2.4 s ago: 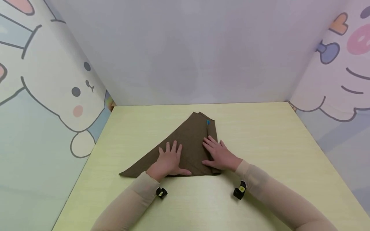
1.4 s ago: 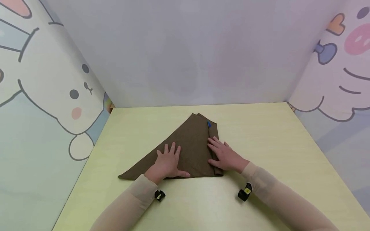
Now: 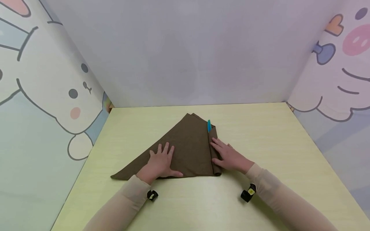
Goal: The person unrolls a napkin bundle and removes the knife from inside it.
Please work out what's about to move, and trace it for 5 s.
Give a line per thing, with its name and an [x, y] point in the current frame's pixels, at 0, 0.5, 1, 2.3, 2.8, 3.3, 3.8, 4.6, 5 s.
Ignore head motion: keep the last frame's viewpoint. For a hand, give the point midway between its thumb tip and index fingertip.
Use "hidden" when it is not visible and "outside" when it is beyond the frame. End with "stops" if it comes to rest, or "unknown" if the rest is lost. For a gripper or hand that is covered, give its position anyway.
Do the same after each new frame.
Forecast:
iridescent table knife: [209, 127] [210, 128] [209, 128] [211, 128] [213, 129] [215, 129] [217, 129] stops

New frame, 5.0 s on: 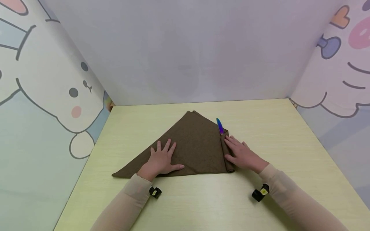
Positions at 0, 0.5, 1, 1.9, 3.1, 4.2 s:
iridescent table knife: [221, 128] [221, 128] [221, 128] [224, 129] [225, 128] [230, 130]

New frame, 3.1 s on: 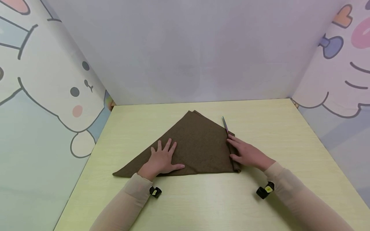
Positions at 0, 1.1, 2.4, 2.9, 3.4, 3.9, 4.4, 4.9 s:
iridescent table knife: [226, 128] [231, 130] [230, 131] [231, 131] [232, 131] [233, 132] stops
right hand: [231, 148] [236, 148] [231, 155] [233, 154] [234, 154] [236, 154] [238, 153] [241, 153]

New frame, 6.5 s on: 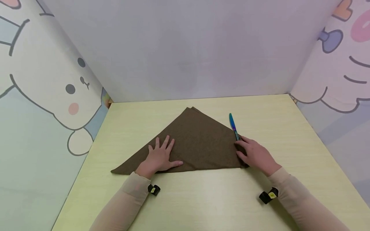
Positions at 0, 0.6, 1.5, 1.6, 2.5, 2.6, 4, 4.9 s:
right hand: [238, 149] [242, 149] [250, 151] [250, 151] [247, 154] [247, 153] [259, 156] [274, 157]

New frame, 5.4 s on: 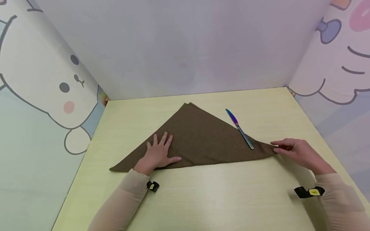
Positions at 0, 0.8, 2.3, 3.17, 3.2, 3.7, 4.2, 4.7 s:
right hand: [276, 149] [277, 153] [248, 142] [248, 140] [248, 140] [248, 140] [248, 139] [246, 136]

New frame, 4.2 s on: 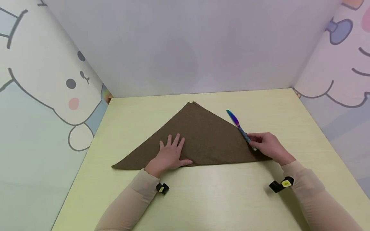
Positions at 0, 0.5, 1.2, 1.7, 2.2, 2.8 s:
iridescent table knife: [241, 129] [238, 128] [256, 113] [257, 115] stops
right hand: [251, 140] [249, 137] [264, 122] [263, 125] [261, 127] [261, 128]

